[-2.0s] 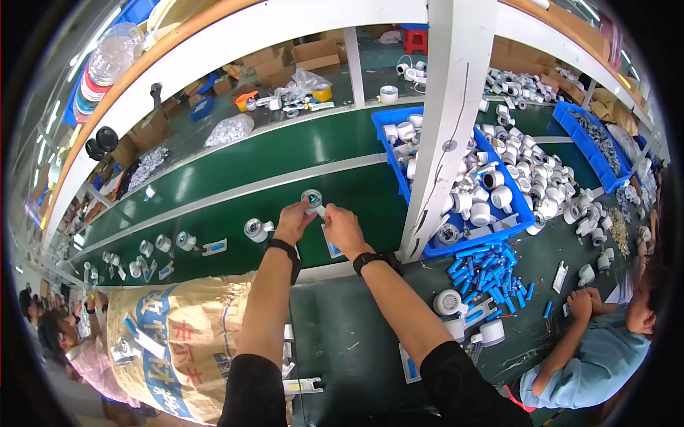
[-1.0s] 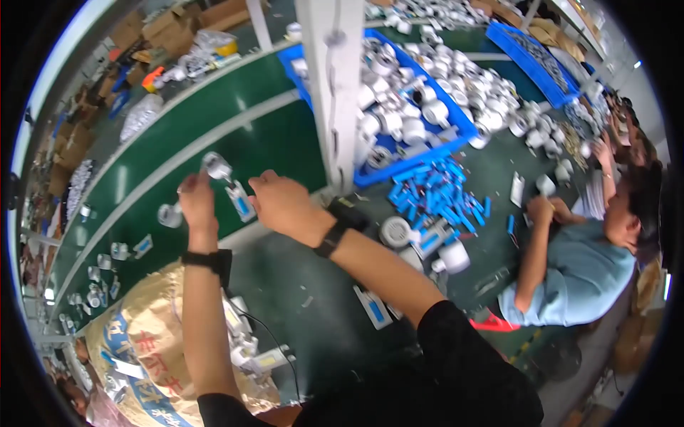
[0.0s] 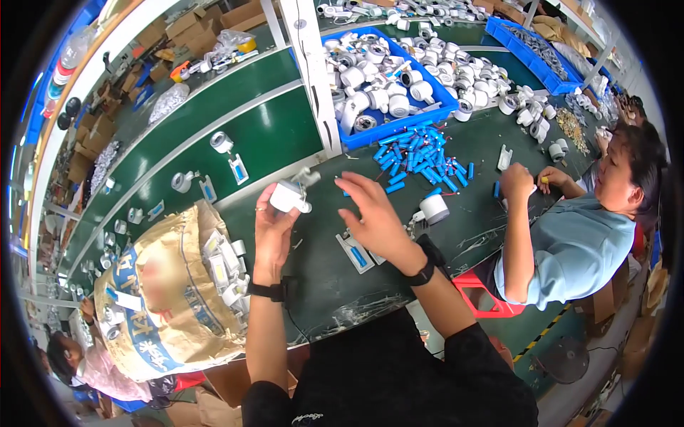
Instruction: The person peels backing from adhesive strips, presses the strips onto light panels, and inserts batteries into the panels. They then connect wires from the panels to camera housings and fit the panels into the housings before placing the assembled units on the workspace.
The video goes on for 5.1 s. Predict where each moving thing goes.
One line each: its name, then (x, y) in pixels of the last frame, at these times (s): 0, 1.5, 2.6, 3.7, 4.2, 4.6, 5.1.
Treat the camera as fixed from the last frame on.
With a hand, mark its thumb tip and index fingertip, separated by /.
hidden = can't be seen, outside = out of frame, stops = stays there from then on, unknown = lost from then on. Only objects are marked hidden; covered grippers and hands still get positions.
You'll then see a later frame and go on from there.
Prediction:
white camera housing with wired panel: (286, 196) (238, 175) (230, 139) (203, 157) stops
white camera housing with wired panel: (385, 208) (385, 208) hidden (291, 195) (259, 170) (229, 158) (218, 167)
white camera housing with wired panel: hidden hidden hidden (341, 223) (295, 179) (250, 130) (250, 130)
left hand: (297, 212)/(278, 185) (257, 186)/(235, 162) (247, 147)/(230, 154) (287, 185)/(291, 193) (250, 163)/(259, 170) (239, 172)/(233, 171) (387, 250)/(369, 220)
right hand: (343, 215)/(339, 180) (276, 187)/(270, 192) (260, 153)/(264, 144) (346, 213)/(348, 212) (297, 171)/(301, 183) (271, 156)/(279, 147) (428, 225)/(431, 194)

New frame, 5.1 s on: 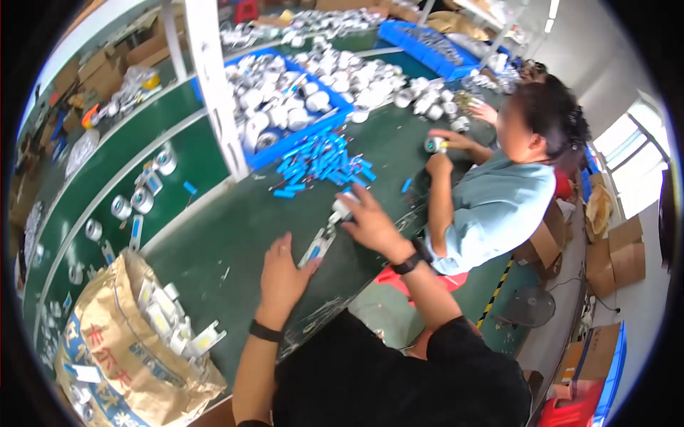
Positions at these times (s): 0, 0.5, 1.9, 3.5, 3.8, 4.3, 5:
white camera housing with wired panel: (344, 206) (217, 192) (153, 200) stops
white plastic panel: hidden hidden (247, 287) (258, 258) (385, 205) (367, 209) (367, 209)
yellow adhesive backing strip: hidden hidden hidden (307, 215) (409, 250) (302, 307) hidden
left hand: (314, 257)/(289, 233) (201, 220)/(188, 216) (219, 266)/(249, 259) (252, 244)/(259, 231) (373, 202)/(369, 194) (213, 316)/(195, 305) (190, 296)/(193, 275)
right hand: (348, 224)/(343, 194) (226, 204)/(223, 173) (263, 288)/(244, 283) (308, 225)/(307, 219) (414, 258)/(414, 258) (304, 292)/(305, 287) (261, 304)/(247, 300)

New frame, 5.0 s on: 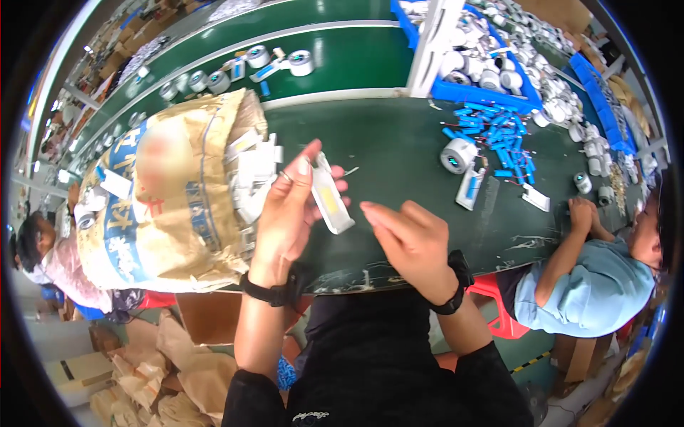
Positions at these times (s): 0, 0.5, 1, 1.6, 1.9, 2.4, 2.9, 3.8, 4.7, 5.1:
white plastic panel: (331, 195) (381, 213) (371, 217) (368, 220) (365, 223) (371, 227) (516, 224) (525, 213) stops
white plastic panel: hidden hidden hidden hidden hidden hidden hidden (282, 178) (361, 228) (362, 228)
yellow adhesive backing strip: (328, 196) (377, 213) (370, 215) (370, 218) (368, 221) (372, 224) (521, 281) hidden hidden hidden
left hand: (304, 162)/(318, 147) (360, 173)/(381, 172) (355, 176)/(376, 180) (358, 178)/(376, 182) (356, 179)/(376, 184) (368, 184)/(383, 191) (512, 198)/(510, 194) (297, 182)/(288, 167) (342, 187)/(379, 180) (342, 187)/(379, 181)
right hand: (378, 221)/(370, 205) (392, 237)/(384, 229) (385, 240)/(376, 232) (383, 239)/(377, 234) (385, 243)/(379, 237) (382, 242)/(378, 237) (528, 275)/(523, 278) (417, 219)/(400, 236) (373, 251)/(364, 243) (383, 252)/(377, 244)

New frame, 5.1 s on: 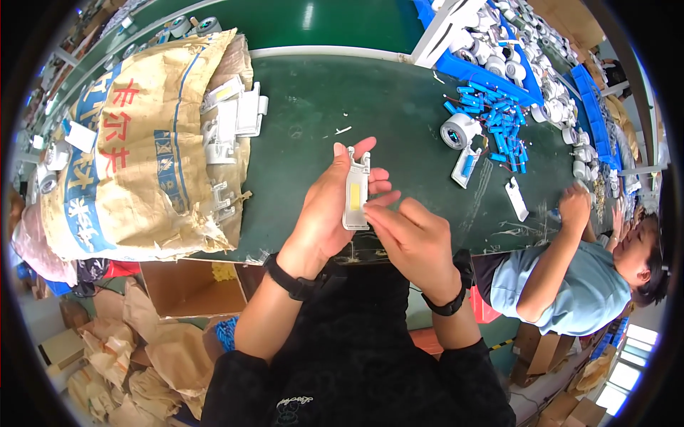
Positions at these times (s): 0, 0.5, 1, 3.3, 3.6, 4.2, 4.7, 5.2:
white plastic panel: (356, 192) (380, 204) (501, 204) (518, 198) stops
white plastic panel: hidden hidden hidden hidden hidden (326, 118) (404, 135) (372, 166)
yellow adhesive backing strip: (355, 195) (384, 198) (510, 271) hidden hidden hidden hidden hidden
yellow adhesive backing strip: hidden hidden hidden hidden hidden hidden (406, 140) (369, 170)
left hand: (336, 145)/(374, 144) (363, 151)/(395, 160) (494, 179)/(492, 168) (281, 25)/(278, 30) (241, 101)/(222, 97) (313, 123)/(316, 86) (388, 153)/(353, 87) (353, 131)/(376, 123)
right hand: (375, 222)/(370, 212) (401, 205)/(402, 194) (525, 267)/(517, 269) (348, 40)/(346, 58) (361, 51)/(350, 85) (381, 133)/(369, 131) (416, 149)/(414, 164) (385, 200)/(387, 185)

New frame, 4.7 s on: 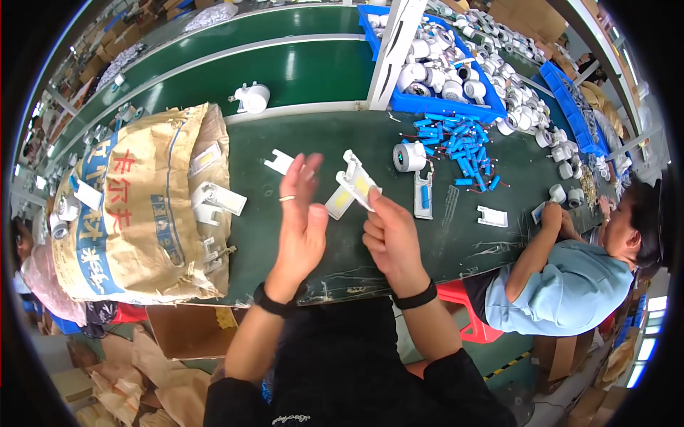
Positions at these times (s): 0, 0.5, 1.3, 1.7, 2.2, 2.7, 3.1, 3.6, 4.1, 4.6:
white plastic panel: (359, 181) (325, 214) (339, 232) (457, 231) (480, 218) stops
white plastic panel: (340, 200) (340, 200) (340, 200) (340, 200) (340, 200) (360, 188) (330, 229) (329, 235) (364, 240) (455, 203)
yellow adhesive backing strip: (362, 186) (328, 218) (345, 224) (472, 292) (464, 291) hidden hidden hidden hidden hidden
yellow adhesive backing strip: (341, 199) (341, 199) (341, 199) (341, 199) hidden hidden hidden (332, 240) (423, 223) (487, 295)
left hand: (332, 204)/(302, 149) (307, 187)/(333, 174) (328, 197)/(351, 197) (452, 209)/(450, 203) (387, 201)/(390, 185) (362, 199)/(347, 176) (326, 203)/(343, 196) (317, 206)/(341, 196) (361, 207)/(382, 212) (481, 196)/(474, 185)
right hand: (372, 192)/(372, 206) (344, 242)/(342, 230) (356, 237)/(357, 229) (482, 282)/(477, 286) (483, 264)/(467, 286) (399, 248)/(396, 242) (346, 255)/(341, 244) (343, 260)/(336, 253) (431, 240)/(431, 235) (492, 298)/(491, 300)

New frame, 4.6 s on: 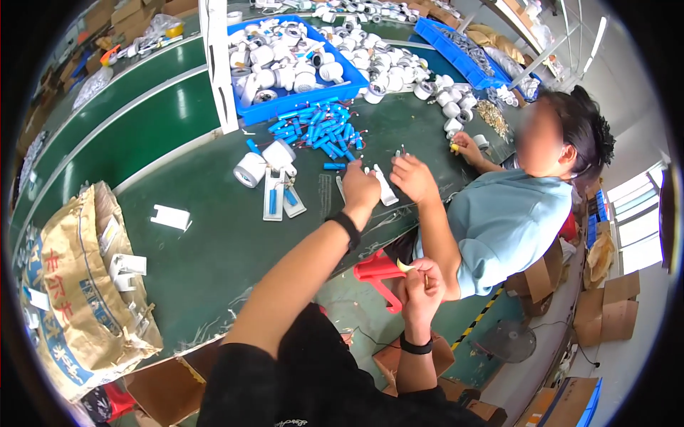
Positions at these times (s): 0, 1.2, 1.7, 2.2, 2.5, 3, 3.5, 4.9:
white plastic panel: (343, 188) (339, 203) (339, 203) (339, 203) (339, 203) (339, 203) (339, 203) hidden
white plastic panel: (171, 217) (182, 245) (192, 243) (189, 272) (193, 275) (198, 278) (208, 276) (359, 197)
left hand: (372, 171)/(362, 162) (198, 252)/(189, 241) (205, 261)/(190, 246) (164, 253)/(183, 224) (168, 254)/(190, 227) (175, 256)/(198, 233) (184, 254)/(207, 234) (315, 207)/(314, 189)
right hand: (412, 267)/(411, 269) (217, 243)/(220, 219) (225, 265)/(214, 253) (222, 298)/(204, 282) (226, 289)/(206, 285) (223, 292)/(208, 289) (232, 293)/(218, 289) (375, 254)/(373, 274)

